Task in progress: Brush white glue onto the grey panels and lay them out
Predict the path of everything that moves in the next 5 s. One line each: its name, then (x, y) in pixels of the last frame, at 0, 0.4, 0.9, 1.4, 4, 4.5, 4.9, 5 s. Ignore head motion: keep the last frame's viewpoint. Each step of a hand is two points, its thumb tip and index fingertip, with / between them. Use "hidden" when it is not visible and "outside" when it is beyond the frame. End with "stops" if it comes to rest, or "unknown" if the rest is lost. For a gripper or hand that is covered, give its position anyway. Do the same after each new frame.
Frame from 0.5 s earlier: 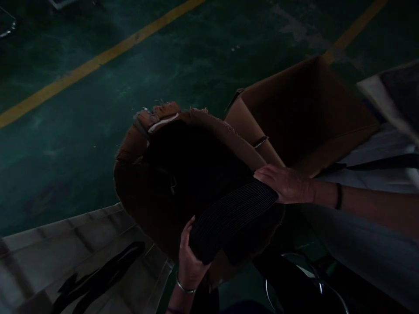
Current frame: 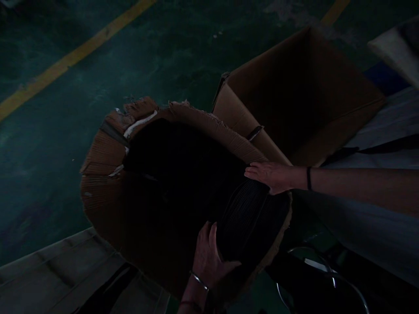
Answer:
stack of black fabric pieces: (249, 222) (246, 220) (243, 221) (237, 219) hidden hidden hidden hidden
left hand: (234, 259)/(216, 226) (236, 260)/(219, 227) (217, 196)/(211, 185) (211, 196)/(207, 186) unknown

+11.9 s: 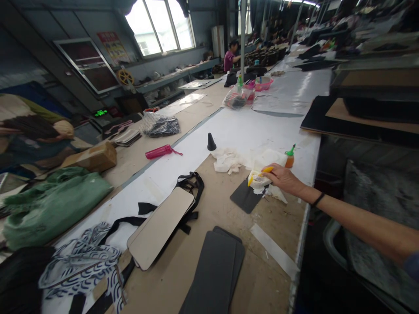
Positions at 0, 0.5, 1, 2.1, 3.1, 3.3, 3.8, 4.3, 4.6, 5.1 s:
yellow-handled glue brush: (261, 174) (265, 192) (271, 217) (188, 305) (238, 259) (238, 285) outside (255, 242) (219, 305) (233, 257)
grey rounded panel: (211, 275) (208, 288) (204, 302) (207, 296) (207, 296) (207, 296) (207, 295) (210, 302) (202, 305) (203, 312)
stack of grey panels: (217, 275) (215, 287) (207, 307) (210, 305) stops

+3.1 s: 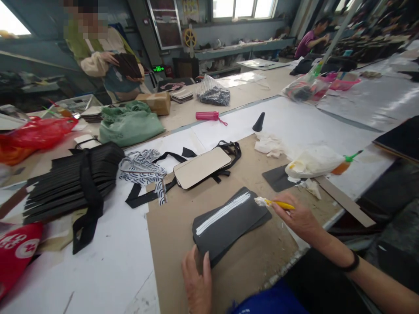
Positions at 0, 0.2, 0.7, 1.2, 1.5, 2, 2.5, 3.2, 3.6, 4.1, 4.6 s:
yellow-handled glue brush: (275, 203) (270, 217) (226, 248) (286, 205) (252, 220) (265, 205) (275, 194) (230, 224) (190, 251) (143, 283) (180, 224)
grey rounded panel: (230, 223) (230, 223) (231, 220) (234, 224) (231, 220) (231, 224) (233, 226) (195, 233) (170, 254) (157, 271) (155, 278)
left hand: (206, 255)/(198, 246) (202, 252)/(201, 254) (204, 250)/(204, 255) (206, 248)/(205, 255) (206, 249)/(205, 257) (206, 251)/(205, 258) (207, 254)/(205, 262) (162, 279)/(162, 285) outside outside outside
right hand: (275, 204)/(272, 203) (270, 220)/(266, 217) (229, 245)/(229, 248) (286, 202)/(285, 204) (252, 217)/(250, 219) (265, 202)/(265, 204) (277, 192)/(275, 196) unknown

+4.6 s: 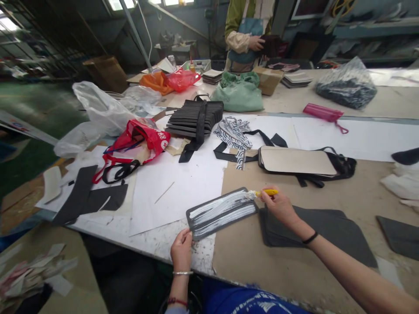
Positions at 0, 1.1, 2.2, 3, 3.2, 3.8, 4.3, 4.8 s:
yellow-handled glue brush: (263, 193) (322, 215) outside (329, 244) (372, 260) outside (352, 245) (295, 236)
grey rounded panel: (221, 213) (209, 208) stops
left hand: (191, 232)/(190, 229) (283, 245)/(293, 233) (285, 244)/(294, 236) (266, 230)/(276, 225) (273, 235)/(279, 228) (273, 237)/(279, 229) (268, 234)/(274, 227) (274, 240)/(276, 235)
right hand: (262, 192)/(262, 193) (329, 210)/(321, 214) outside/(418, 248) (337, 240)/(327, 243) (382, 257)/(373, 259) outside (349, 242)/(341, 244) (298, 242)/(283, 234)

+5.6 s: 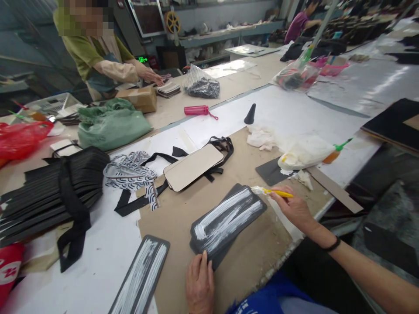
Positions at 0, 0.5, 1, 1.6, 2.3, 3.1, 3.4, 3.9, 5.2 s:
yellow-handled glue brush: (272, 192) (276, 203) (291, 198) (265, 204) (264, 207) (266, 195) (269, 193) (276, 191) (261, 196)
grey rounded panel: (228, 221) (228, 221) (231, 219) (233, 218) (233, 219) (232, 220) (232, 215) (235, 213) (224, 223)
left hand: (207, 264)/(207, 251) (208, 264)/(207, 250) (205, 262)/(201, 250) (199, 262)/(197, 247) (202, 256)/(205, 258) (209, 259)/(206, 250) (220, 261)/(223, 264) (200, 258)/(204, 252) (206, 253)/(208, 254)
right hand: (272, 193)/(269, 192) (278, 208)/(270, 205) (283, 196)/(280, 200) (268, 209)/(269, 210) (265, 211)/(267, 214) (264, 201)/(267, 204) (261, 198)/(265, 200) (257, 193)/(266, 194) (260, 192)/(261, 193)

